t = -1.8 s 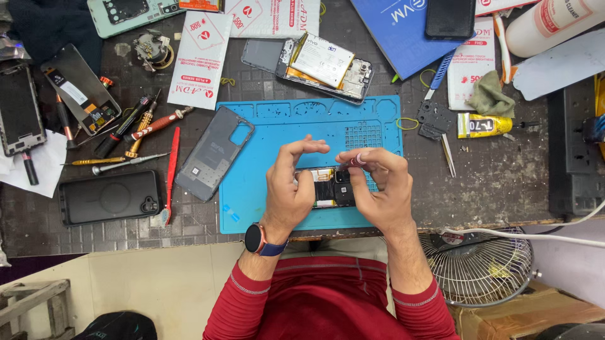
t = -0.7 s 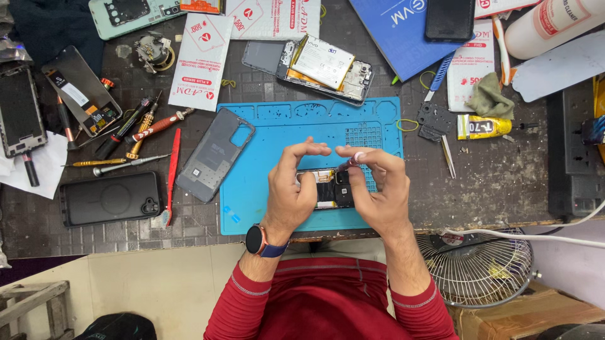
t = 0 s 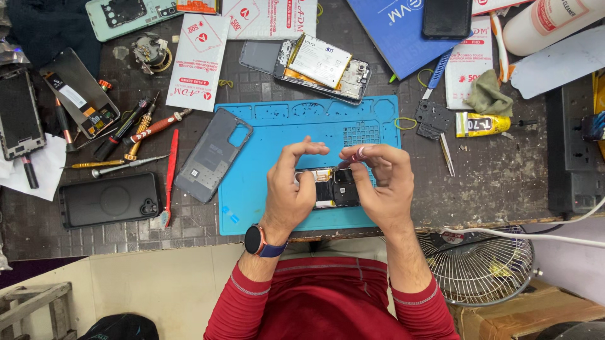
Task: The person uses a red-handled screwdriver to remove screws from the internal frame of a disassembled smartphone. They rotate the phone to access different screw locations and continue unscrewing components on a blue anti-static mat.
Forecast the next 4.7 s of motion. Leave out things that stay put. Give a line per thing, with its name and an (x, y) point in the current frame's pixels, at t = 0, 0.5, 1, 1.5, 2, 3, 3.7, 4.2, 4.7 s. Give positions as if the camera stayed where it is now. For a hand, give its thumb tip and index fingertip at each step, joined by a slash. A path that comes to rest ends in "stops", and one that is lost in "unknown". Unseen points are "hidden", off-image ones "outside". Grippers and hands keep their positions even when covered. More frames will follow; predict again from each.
red precision screwdriver: (354, 158) (385, 152) (384, 155) (365, 162) (374, 162) stops
left hand: (301, 173)/(315, 149) (318, 170)/(330, 155) stops
right hand: (352, 164)/(367, 150) (387, 152)/(413, 143) (386, 157)/(408, 143) (363, 166)/(372, 157) (372, 165)/(378, 157) (370, 167)/(383, 158) (361, 177)/(379, 160) (381, 163)/(393, 151) (369, 169)/(385, 155)

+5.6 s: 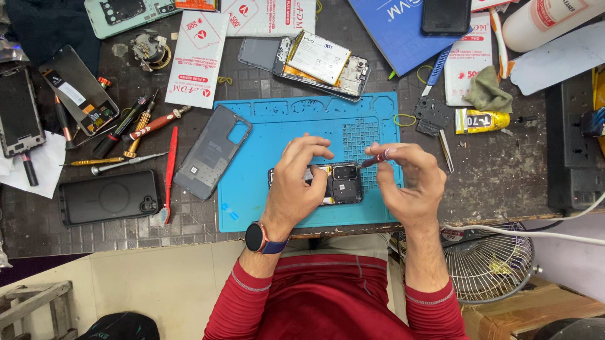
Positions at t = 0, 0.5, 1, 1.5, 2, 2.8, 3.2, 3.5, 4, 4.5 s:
red precision screwdriver: (376, 160) (374, 159) (375, 160) (378, 162) (379, 160) (384, 155) (404, 153) (393, 152) (394, 153) (392, 160)
left hand: (315, 167)/(328, 155) (315, 166)/(328, 154) (315, 167)/(328, 155) (317, 167)/(328, 155) (315, 167)/(328, 155) (317, 167)/(330, 156) (321, 168)/(332, 156) (325, 168)/(333, 156) (325, 167)/(334, 156) (347, 181)/(346, 163)
right hand: (377, 163)/(391, 150) (376, 163)/(389, 149) (369, 166)/(389, 155) (374, 161)/(394, 154) (375, 162)/(396, 152) (388, 156)/(410, 143) (410, 151)/(433, 144) (396, 151)/(421, 138) (399, 151)/(423, 144) (398, 157)/(428, 149)

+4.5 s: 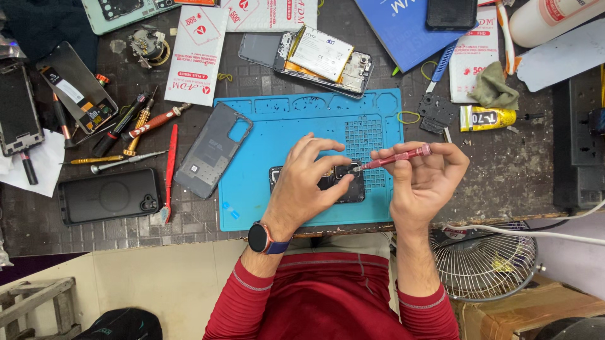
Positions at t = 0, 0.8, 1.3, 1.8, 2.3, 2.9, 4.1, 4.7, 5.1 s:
red precision screwdriver: (393, 159) (387, 167) (385, 167) (383, 169) (398, 167) (395, 166) (367, 157) (366, 156) (383, 155)
left hand: (347, 180)/(346, 162) (339, 169)/(340, 160) (343, 171)/(344, 162) (343, 172)/(345, 162) (345, 175)/(346, 165) (348, 179)/(348, 169) (327, 158)/(322, 154) (331, 159)/(330, 149) (335, 165)/(335, 155)
right hand: (400, 156)/(430, 148) (389, 165)/(417, 159) (386, 168)/(414, 157) (384, 170)/(412, 160) (403, 165)/(433, 160) (403, 162)/(434, 159) (365, 159)/(390, 151) (366, 158)/(393, 147) (388, 156)/(417, 151)

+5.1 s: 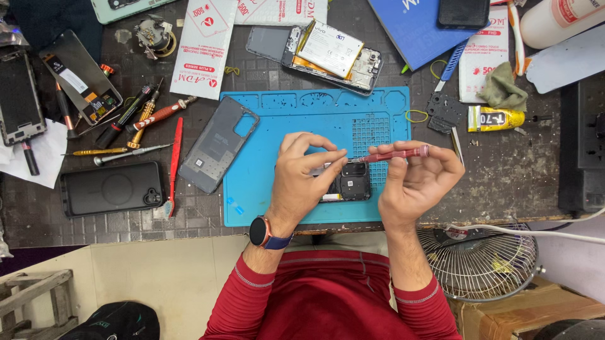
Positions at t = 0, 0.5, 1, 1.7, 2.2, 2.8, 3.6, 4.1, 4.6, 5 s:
red precision screwdriver: (391, 155) (396, 156) (462, 172) (465, 169) (464, 168) (463, 168) (463, 171) stops
opened black smartphone with exposed battery: (322, 181) (322, 181) (322, 181) (322, 181) (322, 181) (322, 181) (323, 184) (325, 183) (290, 169) (304, 169)
left hand: (342, 163)/(343, 153) (346, 167)/(346, 159) (348, 166)/(348, 163) (402, 160)/(403, 156) (402, 162)/(407, 157) (405, 168)/(402, 164) (339, 209)/(343, 158) (336, 200)/(329, 162) (289, 159)/(285, 142) (302, 176)/(283, 153)
right hand: (397, 156)/(426, 152) (402, 155)/(433, 153) (475, 167)/(501, 176) (477, 167)/(506, 171) (475, 166)/(505, 168) (475, 165)/(506, 168) (475, 168)/(506, 171) (482, 169)/(510, 171) stops

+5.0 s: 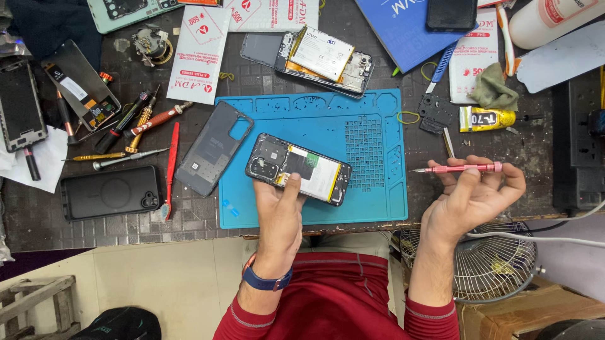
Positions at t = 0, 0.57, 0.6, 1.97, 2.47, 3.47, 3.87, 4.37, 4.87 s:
red precision screwdriver: (458, 169) (455, 167) (455, 167) (363, 166) (357, 166) (362, 166) (362, 168) stops
left hand: (296, 176)/(277, 153) (304, 196)/(279, 160) (303, 199)/(280, 163) (330, 200)/(317, 148) (329, 199)/(317, 152) (330, 198)/(317, 154) stops
right hand: (471, 164)/(499, 165) (467, 164)/(496, 165) (466, 164)/(496, 165) (359, 169)/(380, 163) (347, 168)/(367, 160) (354, 165)/(374, 159) (357, 168)/(377, 162) (355, 176)/(375, 164) (359, 169)/(383, 162)

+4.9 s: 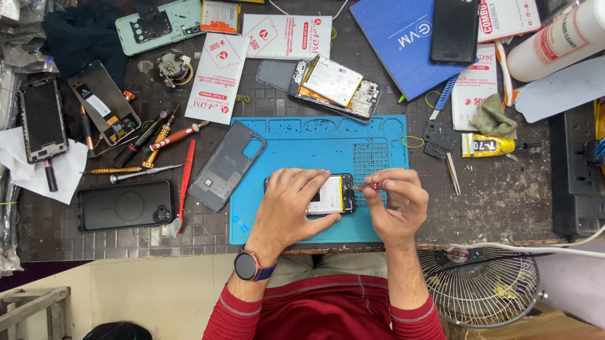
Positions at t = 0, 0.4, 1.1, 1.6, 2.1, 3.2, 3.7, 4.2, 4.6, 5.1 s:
red precision screwdriver: (372, 186) (373, 182) (371, 187) (380, 180) (385, 177) (361, 180) (360, 181) (369, 179) stops
left hand: (338, 217)/(326, 173) (337, 218)/(327, 173) (338, 217)/(327, 174) (340, 216)/(331, 176) (333, 190)/(331, 184) stops
right hand: (366, 186)/(390, 179) (370, 185)/(391, 174) (366, 188)/(388, 180) (383, 183)/(407, 170) (390, 180)/(415, 168) (366, 181)/(374, 171) (357, 182)/(371, 177) (363, 180)/(385, 171) (361, 181)/(379, 173) (370, 181)/(380, 172)

